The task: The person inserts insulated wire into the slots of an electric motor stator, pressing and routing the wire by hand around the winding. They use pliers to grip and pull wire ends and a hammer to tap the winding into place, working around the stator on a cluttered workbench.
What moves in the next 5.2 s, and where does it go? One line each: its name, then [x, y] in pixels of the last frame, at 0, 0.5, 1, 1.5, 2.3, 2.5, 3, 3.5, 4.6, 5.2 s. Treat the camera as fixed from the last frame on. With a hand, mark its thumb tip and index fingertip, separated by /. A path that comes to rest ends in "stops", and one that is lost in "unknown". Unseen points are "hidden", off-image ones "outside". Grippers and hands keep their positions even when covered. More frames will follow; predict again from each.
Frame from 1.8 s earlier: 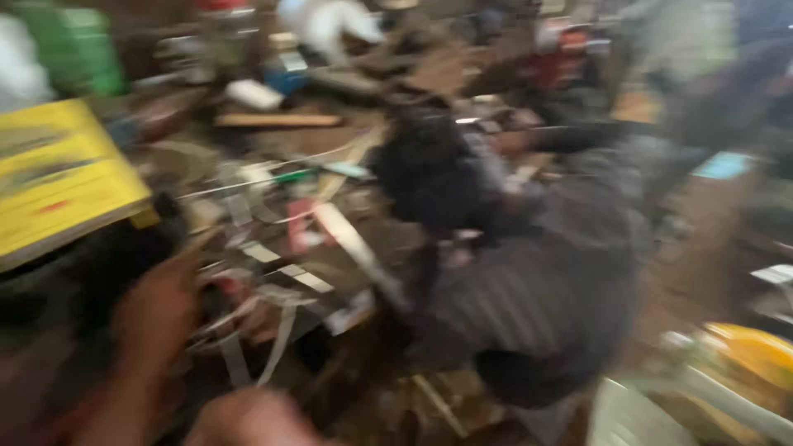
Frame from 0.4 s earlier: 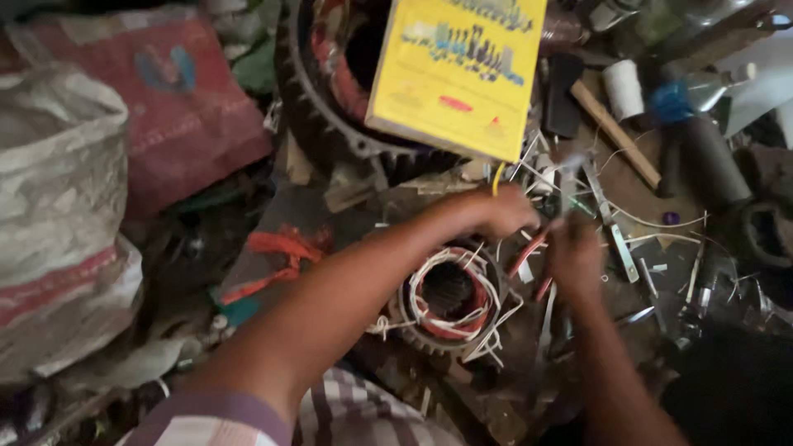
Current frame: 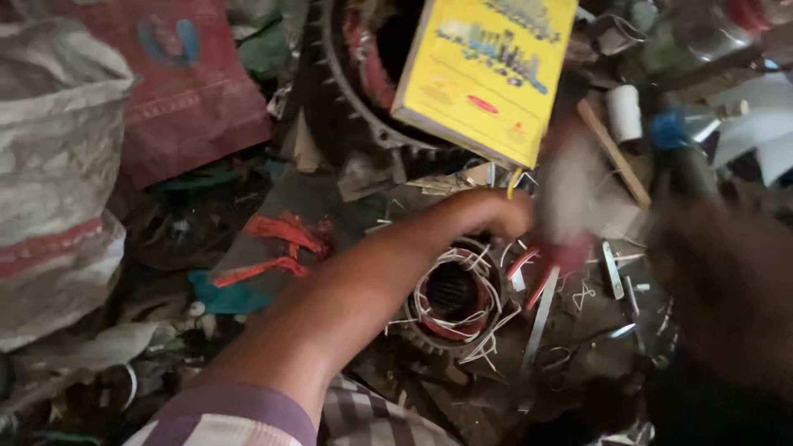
red-tipped mallet with metal handle: [572, 204] [479, 334] [496, 341] [503, 306] [501, 303] [508, 308] [607, 286] [544, 302] [502, 306] [533, 311]
white lacing string: hidden hidden hidden hidden [495, 256] [495, 256] [488, 257] [479, 253] [487, 247] [477, 251]
left hand: [519, 239]/[532, 241] [541, 233]/[534, 237] [540, 232]/[534, 233] [545, 229]/[538, 237] [533, 225]/[526, 230] [529, 223]/[523, 225] [517, 226]/[513, 224] [514, 227]/[508, 229] [520, 222]/[514, 226] [520, 224]/[510, 230]
right hand: [651, 244]/[640, 240] [588, 394]/[529, 361] [605, 379]/[517, 333] [607, 380]/[525, 323] [614, 392]/[545, 329] [612, 394]/[537, 307] [608, 355]/[611, 310] [561, 368]/[561, 331] [559, 356]/[523, 311] [566, 372]/[557, 331]

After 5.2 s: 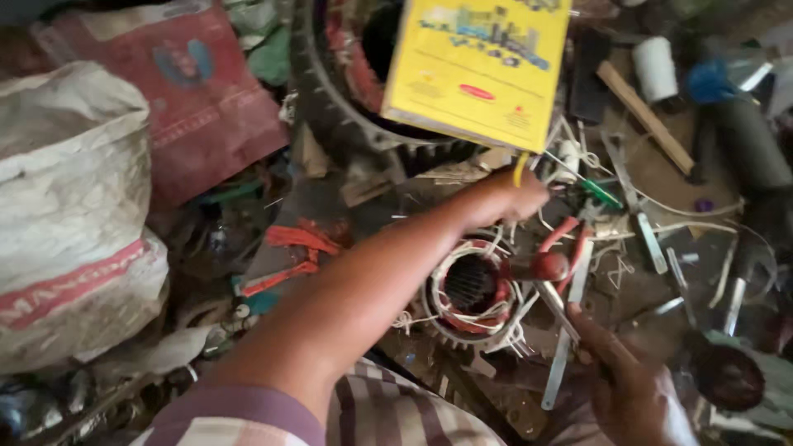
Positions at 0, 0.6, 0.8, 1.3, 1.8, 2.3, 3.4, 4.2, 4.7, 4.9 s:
red-tipped mallet with metal handle: [553, 295] [628, 280] [579, 272] [527, 251] [584, 241] [523, 287] stops
long green-handled screwdriver: [598, 192] [598, 192] [598, 192] [598, 192] [598, 192] [598, 192] [612, 270] [661, 323] [676, 342] [620, 362]
white lacing string: [498, 235] [480, 255] [470, 266] [465, 275] [464, 269] [458, 268] stops
left hand: [542, 204]/[533, 211] [544, 221]/[520, 230] [504, 323]/[492, 325] [504, 334]/[483, 338] [494, 325]/[466, 332] [486, 326]/[460, 332] [500, 331]/[469, 340] [495, 335]/[472, 343] stops
right hand: [593, 356]/[581, 315] [618, 355]/[635, 316] [592, 338]/[602, 300] [566, 314]/[550, 261] [580, 294]/[592, 263] [545, 249]/[560, 237] [766, 321]/[724, 321] [678, 312]/[667, 276] [701, 379]/[668, 337] [605, 370]/[559, 347]

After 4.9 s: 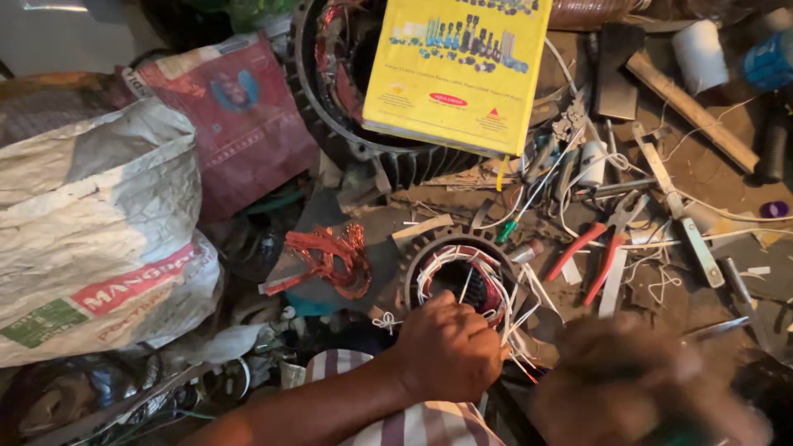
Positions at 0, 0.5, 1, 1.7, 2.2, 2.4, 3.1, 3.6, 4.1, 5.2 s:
long green-handled screwdriver: [618, 394] [512, 425] [701, 274] [658, 259] stops
white lacing string: [466, 285] [463, 285] [521, 317] [575, 325] outside [540, 421] [458, 382] [441, 408] [468, 402] [483, 321]
left hand: [499, 356]/[475, 359] [494, 352]/[472, 351] [515, 311]/[482, 315] [528, 294]/[514, 285] [491, 282]/[474, 284] [474, 303]/[459, 304] [471, 331]/[459, 333] [475, 332]/[453, 333] [469, 336]/[450, 330] [463, 330]/[441, 328]
right hand: [621, 400]/[569, 371] [537, 429]/[530, 397] [752, 292]/[740, 290] [784, 417]/[768, 380] outside outside [491, 351]/[483, 349] [485, 357]/[483, 352] [519, 395]/[521, 381] [519, 301]/[525, 277]

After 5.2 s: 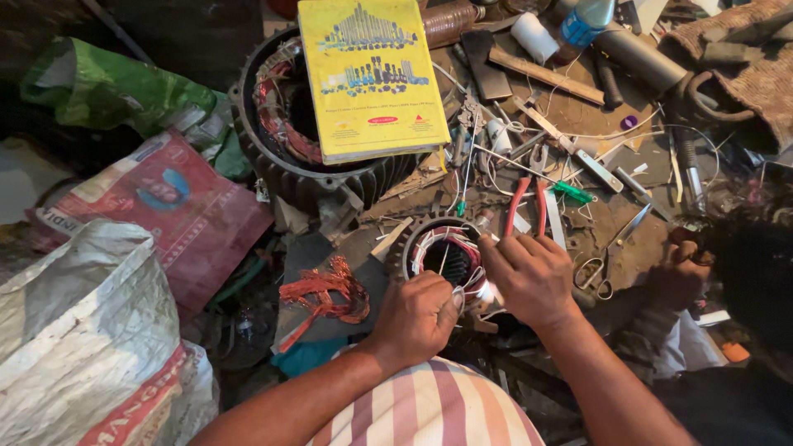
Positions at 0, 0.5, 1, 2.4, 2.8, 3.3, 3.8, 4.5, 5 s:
right hand: [487, 258]/[484, 237] [484, 263]/[475, 244] [483, 237]/[482, 231] [510, 259]/[508, 248] [499, 258]/[497, 246] [495, 248]/[490, 240] [503, 241]/[497, 229] [496, 243]/[497, 235] [495, 245]/[496, 235]

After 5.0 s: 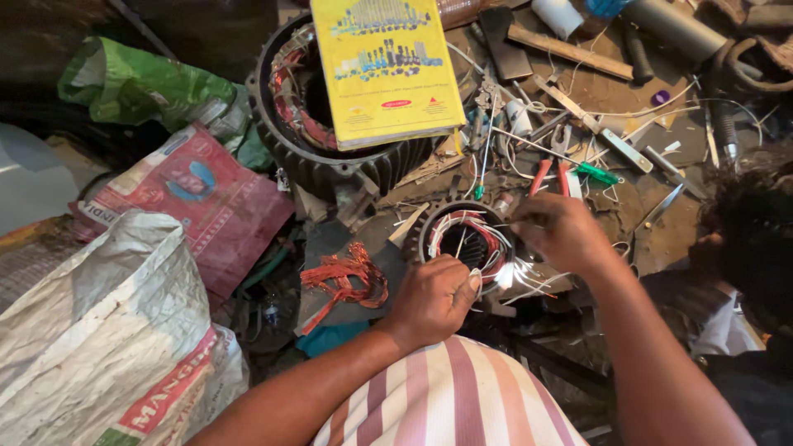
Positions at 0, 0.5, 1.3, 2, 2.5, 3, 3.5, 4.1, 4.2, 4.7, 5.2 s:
white lacing string: [491, 260] [544, 246] [580, 261] [504, 196] [499, 210] [518, 339] [502, 332] [484, 229] stops
left hand: [478, 278]/[457, 292] [498, 233]/[477, 247] [504, 208]/[474, 227] [510, 157]/[498, 174] [519, 157]/[502, 177] [513, 158]/[498, 177] [510, 169]/[499, 190] [470, 230]/[474, 211] [470, 232]/[475, 214] [463, 236]/[477, 212] [458, 232]/[480, 212]
right hand: [517, 228]/[518, 218] [518, 330]/[502, 280] [646, 335]/[624, 309] [467, 247]/[471, 254] [470, 299]/[475, 288] [581, 357]/[568, 330] [481, 217]/[481, 210] [491, 234]/[490, 238] stops

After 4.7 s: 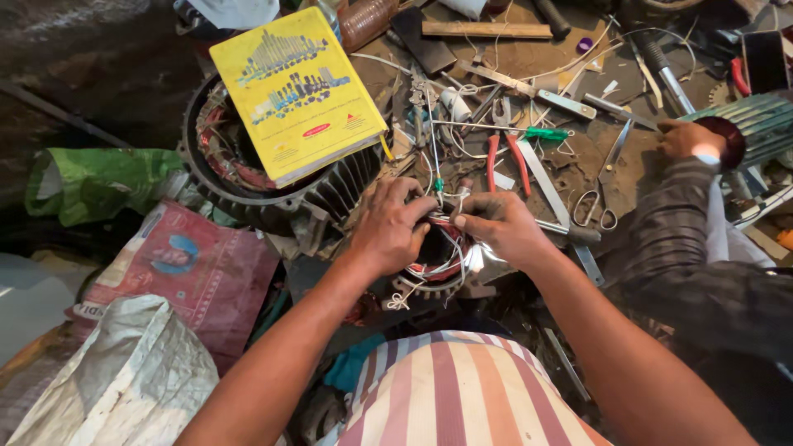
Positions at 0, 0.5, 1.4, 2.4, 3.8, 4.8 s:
white lacing string: [446, 216] [448, 214] [437, 204] [431, 193] [448, 292] [441, 248]
left hand: [427, 230]/[433, 204] [423, 227]/[437, 203] [422, 226]/[429, 206] [430, 227]/[430, 209] [433, 220]/[436, 203] [434, 210]/[428, 194]
right hand: [456, 221]/[456, 225] [457, 223]/[458, 226] [440, 195]/[444, 191] [437, 196]/[438, 189] [462, 349]/[472, 359] [421, 291]/[423, 292]

